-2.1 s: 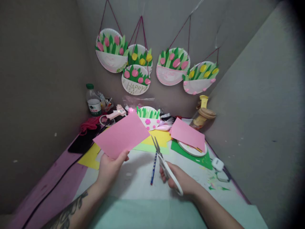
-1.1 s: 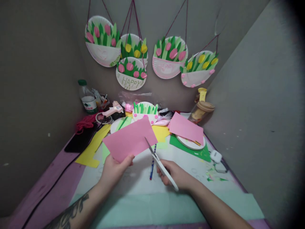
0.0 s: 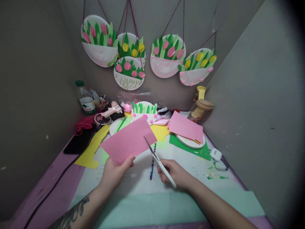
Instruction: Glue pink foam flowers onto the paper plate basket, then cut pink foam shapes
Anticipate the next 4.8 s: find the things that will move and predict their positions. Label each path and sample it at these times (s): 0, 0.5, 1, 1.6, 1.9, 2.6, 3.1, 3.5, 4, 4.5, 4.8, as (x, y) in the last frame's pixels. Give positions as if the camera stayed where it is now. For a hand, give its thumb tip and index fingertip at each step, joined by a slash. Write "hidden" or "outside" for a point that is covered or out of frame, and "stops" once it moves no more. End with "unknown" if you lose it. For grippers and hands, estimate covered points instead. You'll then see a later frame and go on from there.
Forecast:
pink foam sheet: (129, 140) (138, 143) (149, 158) (126, 110) (117, 101) (132, 111) (133, 113) (133, 112) (134, 111) (133, 109) (130, 110)
white-handled scissors: (157, 160) (184, 141) (168, 136) (162, 129) (145, 147) (147, 146) (147, 146) (147, 145) (147, 144) (147, 144) (151, 150)
left hand: (134, 156)/(131, 164) (132, 155)/(129, 162) (139, 146)/(138, 146) (125, 119)/(125, 120) (118, 116)/(118, 121) (132, 125)/(132, 130) (132, 125)/(131, 132) (132, 125)/(132, 131) (133, 125)/(132, 132) (133, 125)/(134, 130) (132, 126)/(131, 133)
right hand: (161, 182)/(160, 175) (175, 158)/(172, 152) (159, 154)/(163, 147) (162, 140)/(154, 139) (149, 165)/(142, 160) (151, 162)/(144, 157) (148, 161)/(144, 157) (149, 161)/(145, 157) (147, 160)/(146, 157) (145, 160)/(146, 157) (151, 169)/(151, 162)

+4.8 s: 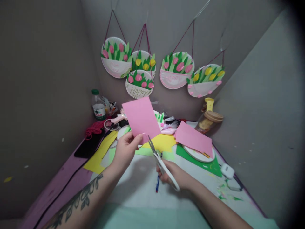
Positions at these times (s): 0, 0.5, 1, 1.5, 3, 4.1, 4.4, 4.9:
pink foam sheet: (141, 119) (143, 155) (153, 157) stops
white-handled scissors: (159, 160) (181, 165) (167, 158) (161, 159) stops
small pink foam cutout: hidden (154, 167) (156, 137) (151, 137) (154, 141) stops
left hand: (143, 134)/(141, 141) (154, 168)/(152, 169) (161, 143)/(154, 142) (154, 140)/(151, 142) (157, 143)/(153, 148) (155, 142)/(153, 148) (157, 142)/(154, 148) (157, 142)/(154, 149)
right hand: (159, 180)/(158, 172) (181, 183)/(178, 177) (166, 176)/(161, 171) (165, 173)/(155, 167) (166, 172)/(157, 169) (162, 172)/(158, 171) stops

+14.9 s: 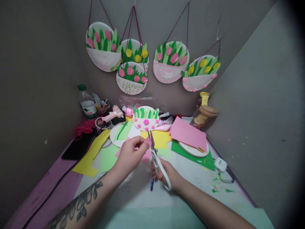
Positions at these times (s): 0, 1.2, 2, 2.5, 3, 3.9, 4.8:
small pink foam cutout: (147, 142) (147, 143) (143, 142) (144, 142) (142, 138) (143, 138) (144, 141)
left hand: (148, 143)/(146, 150) (147, 142)/(147, 149) (143, 140)/(144, 146) (142, 138)/(143, 145) (143, 136)/(141, 139) (145, 136)/(139, 129) (144, 139)/(140, 129)
right hand: (159, 175)/(153, 170) (158, 176)/(153, 171) (153, 181)/(153, 174) (156, 181)/(154, 174) (155, 181)/(154, 176) (156, 172)/(151, 166) (157, 178)/(152, 172)

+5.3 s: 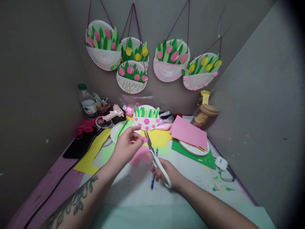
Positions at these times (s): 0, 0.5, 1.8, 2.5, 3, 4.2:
white-handled scissors: (154, 156) (154, 157) (154, 159) (172, 153) (179, 156) (179, 156)
small pink foam cutout: (144, 140) (144, 140) (142, 139) (141, 135) (140, 141) (150, 147)
blue patterned pencil: (153, 177) (153, 177) (153, 177) (153, 177) (153, 177) (156, 138)
left hand: (144, 138)/(141, 129) (143, 138)/(140, 128) (140, 136)/(138, 127) (141, 139)/(138, 136) (139, 144)/(138, 140) (144, 145)/(145, 140)
right hand: (156, 177)/(153, 171) (155, 177)/(153, 171) (158, 178)/(154, 174) (179, 164)/(180, 157) (175, 162)/(173, 162) (151, 144)/(151, 147)

